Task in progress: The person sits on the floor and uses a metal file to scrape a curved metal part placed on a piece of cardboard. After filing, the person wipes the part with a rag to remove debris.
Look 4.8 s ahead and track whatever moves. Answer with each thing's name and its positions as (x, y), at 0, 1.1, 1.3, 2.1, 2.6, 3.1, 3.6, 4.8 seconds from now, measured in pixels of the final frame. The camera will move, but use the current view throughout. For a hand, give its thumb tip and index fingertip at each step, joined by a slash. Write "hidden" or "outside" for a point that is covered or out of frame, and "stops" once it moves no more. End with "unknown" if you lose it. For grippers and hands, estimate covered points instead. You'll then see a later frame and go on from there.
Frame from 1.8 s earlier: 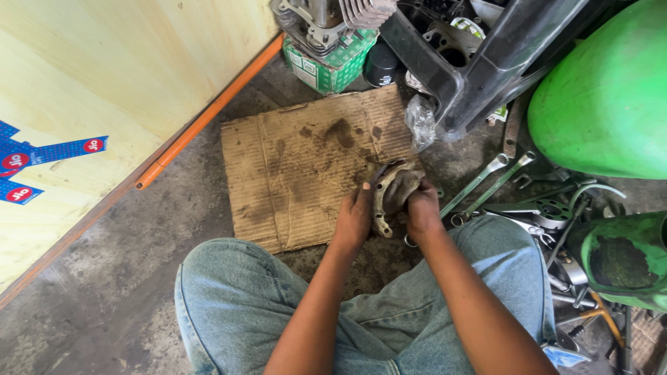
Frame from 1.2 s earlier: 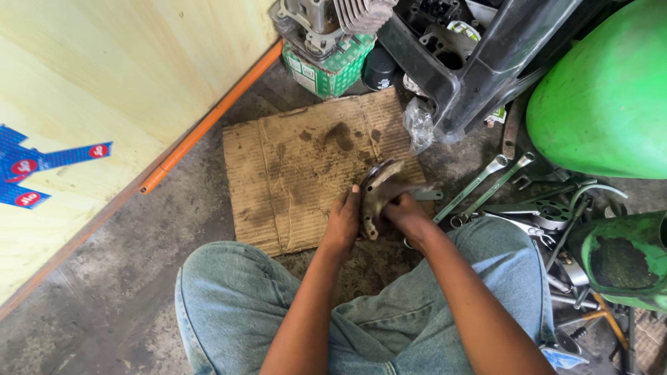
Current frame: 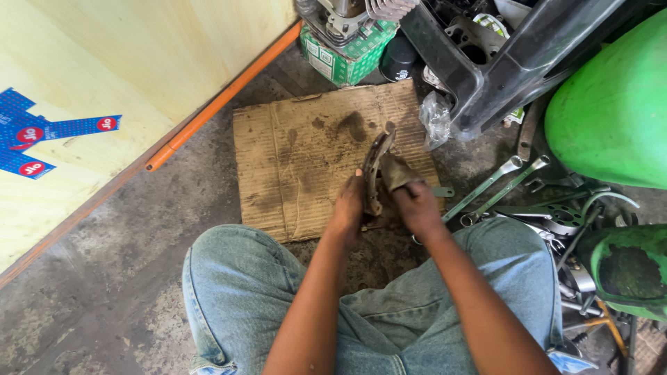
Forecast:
curved metal part: (373, 167) (384, 180) (380, 179) (387, 191) (385, 199) (387, 182) (384, 180) (365, 179)
dirty brown rag: (394, 179) (405, 183) (395, 200) (400, 201) (413, 202) (443, 196) (402, 202) (377, 230)
left hand: (357, 170)/(375, 178) (363, 172)/(375, 186) (366, 173)/(379, 183) (374, 179)/(380, 199) (375, 180)/(377, 203) (371, 175)/(388, 192) (373, 172)/(386, 188) (355, 186)/(360, 195)
right hand: (397, 189)/(390, 182) (395, 205)/(400, 203) (398, 221)/(401, 210) (408, 230)/(422, 232) (425, 206)/(433, 205) (463, 198)/(462, 189) (411, 226)/(403, 206) (391, 236)/(389, 230)

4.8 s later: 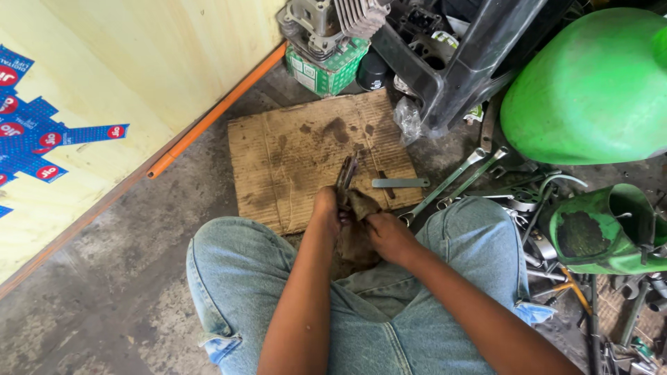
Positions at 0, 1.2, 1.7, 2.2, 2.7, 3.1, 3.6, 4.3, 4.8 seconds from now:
curved metal part: (345, 182) (337, 176) (336, 176) (331, 175) (341, 171) (333, 165) (339, 160) (356, 169) (365, 181)
dirty brown rag: (359, 224) (355, 214) (355, 216) (355, 222) (358, 216) (371, 196) (369, 204) (361, 215) (367, 231)
left hand: (337, 190)/(342, 197) (328, 185)/(333, 191) (324, 179)/(329, 191) (327, 179)/(331, 189) (329, 180)/(332, 188) (321, 167)/(339, 169) (327, 157)/(347, 158) (342, 167)/(349, 170) (357, 182)/(355, 194)
right hand: (371, 228)/(369, 224) (370, 223)/(367, 219) (366, 228)/(363, 224) (369, 229)/(360, 220) (369, 227)/(362, 219) (387, 211)/(387, 201) (376, 222)/(372, 208) (366, 227)/(372, 228) (369, 243)/(373, 242)

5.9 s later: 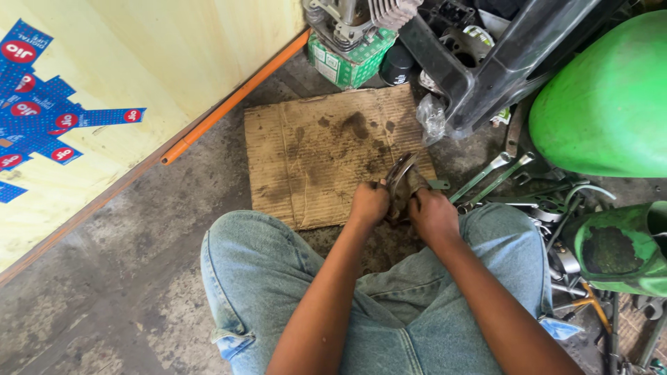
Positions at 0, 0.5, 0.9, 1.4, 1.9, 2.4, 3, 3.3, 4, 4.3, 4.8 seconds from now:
curved metal part: (394, 179) (388, 169) (385, 173) (391, 187) (383, 170) (382, 165) (385, 167) (384, 173) (374, 158) (367, 153) (382, 167)
dirty brown rag: (411, 190) (392, 231) (404, 189) (389, 226) (414, 191) (394, 191) (388, 196) (398, 189) (390, 202) (407, 188) (399, 165)
left hand: (384, 180)/(385, 196) (374, 167)/(372, 174) (374, 167)/(379, 176) (383, 179)/(380, 194) (374, 164)/(374, 177) (372, 161)/(373, 172) (369, 163)/(373, 177) (373, 166)/(372, 178) (358, 158)/(367, 166) (354, 155)/(368, 170) (372, 162)/(378, 177)
right hand: (412, 201)/(418, 200) (404, 222)/(403, 225) (418, 195)/(423, 195) (388, 236)/(399, 238) (437, 193)/(430, 179) (395, 223)/(395, 216) (400, 224)/(396, 217) (412, 210)/(410, 206) (404, 211)/(405, 199) (422, 200)/(407, 183) (393, 177)/(399, 161)

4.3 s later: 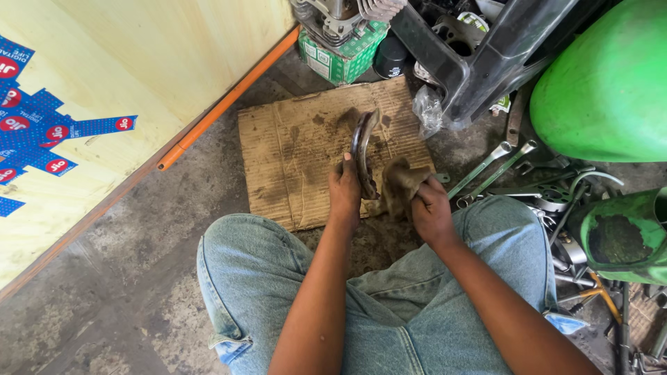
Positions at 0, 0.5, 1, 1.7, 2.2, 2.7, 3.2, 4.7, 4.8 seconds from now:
curved metal part: (361, 150) (377, 163) (387, 192) (380, 190) (384, 192) (386, 192) (387, 188) (383, 168) (385, 168)
dirty brown rag: (402, 184) (395, 161) (406, 179) (401, 176) (407, 180) (407, 179) (410, 176) (395, 193) (396, 190)
left hand: (347, 153)/(362, 167) (366, 159)/(374, 174) (384, 175)/(389, 191) (377, 178)/(383, 193) (382, 177)/(389, 191) (383, 177)/(383, 190) (383, 177)/(387, 192) (369, 166)/(371, 167) (375, 170)/(375, 172)
right hand: (418, 196)/(402, 180) (389, 173)/(395, 157) (413, 160)/(415, 154) (409, 165)/(406, 157) (413, 155)/(414, 156) (416, 156)/(412, 156) (423, 156)/(422, 166) (389, 181)/(396, 157) (390, 173)/(402, 149)

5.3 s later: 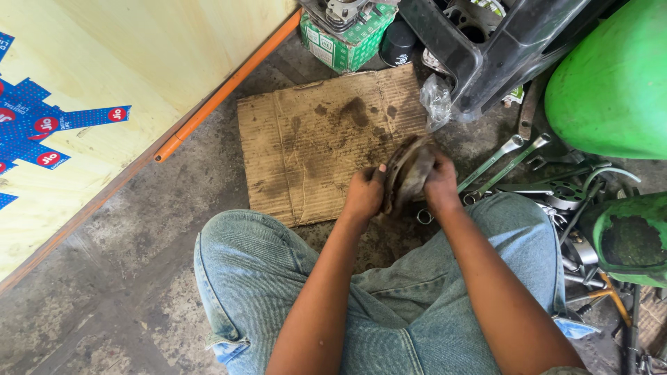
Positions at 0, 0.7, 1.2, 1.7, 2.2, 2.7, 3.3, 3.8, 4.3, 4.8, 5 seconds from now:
curved metal part: (394, 170) (387, 165) (382, 169) (400, 177) (382, 158) (386, 165) (393, 167) (394, 172) (395, 175) (395, 177) (399, 179)
dirty brown rag: (414, 174) (397, 167) (393, 179) (417, 167) (429, 164) (409, 168) (414, 177) (411, 180) stops
left hand: (382, 166)/(387, 175) (379, 166)/(386, 179) (369, 169)/(371, 184) (390, 170)/(392, 186) (370, 159)/(379, 172) (375, 162)/(380, 175) (387, 168)/(387, 171) (386, 171)/(386, 172) (388, 174)/(388, 177) (388, 179)/(386, 183) (394, 180)/(391, 185)
right hand: (411, 160)/(424, 139) (399, 168)/(419, 124) (391, 176)/(413, 136) (432, 154)/(431, 132) (468, 140)/(446, 130) (422, 145)/(414, 138) (444, 139)/(415, 140) (440, 144)/(412, 139) (437, 148)/(413, 144) (430, 152)/(417, 145) (441, 151)/(425, 148)

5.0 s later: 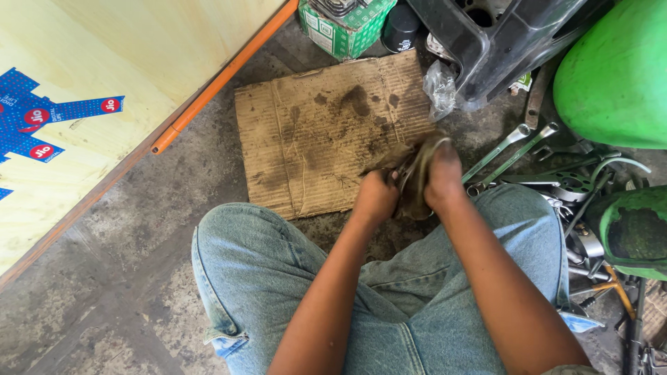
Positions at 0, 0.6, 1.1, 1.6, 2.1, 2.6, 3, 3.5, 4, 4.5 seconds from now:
curved metal part: (401, 172) (397, 174) (404, 175) (401, 172) (393, 150) (386, 148) (385, 151) (394, 145) stops
dirty brown rag: (418, 175) (420, 164) (423, 159) (419, 161) (432, 152) (424, 154) (408, 164) (409, 168) stops
left hand: (396, 173)/(393, 178) (390, 173)/(387, 176) (396, 172)/(394, 174) (393, 169)/(392, 169) (381, 157)/(377, 165) (372, 153)/(371, 159) (375, 157)/(368, 159) (381, 153)/(371, 157) (386, 151)/(375, 154) (388, 152)/(374, 155)
right hand: (445, 143)/(429, 140) (434, 141)/(417, 137) (436, 138)/(425, 134) (434, 135)/(420, 137) (473, 123)/(448, 115) (456, 133)/(435, 135) (426, 146)/(419, 139) stops

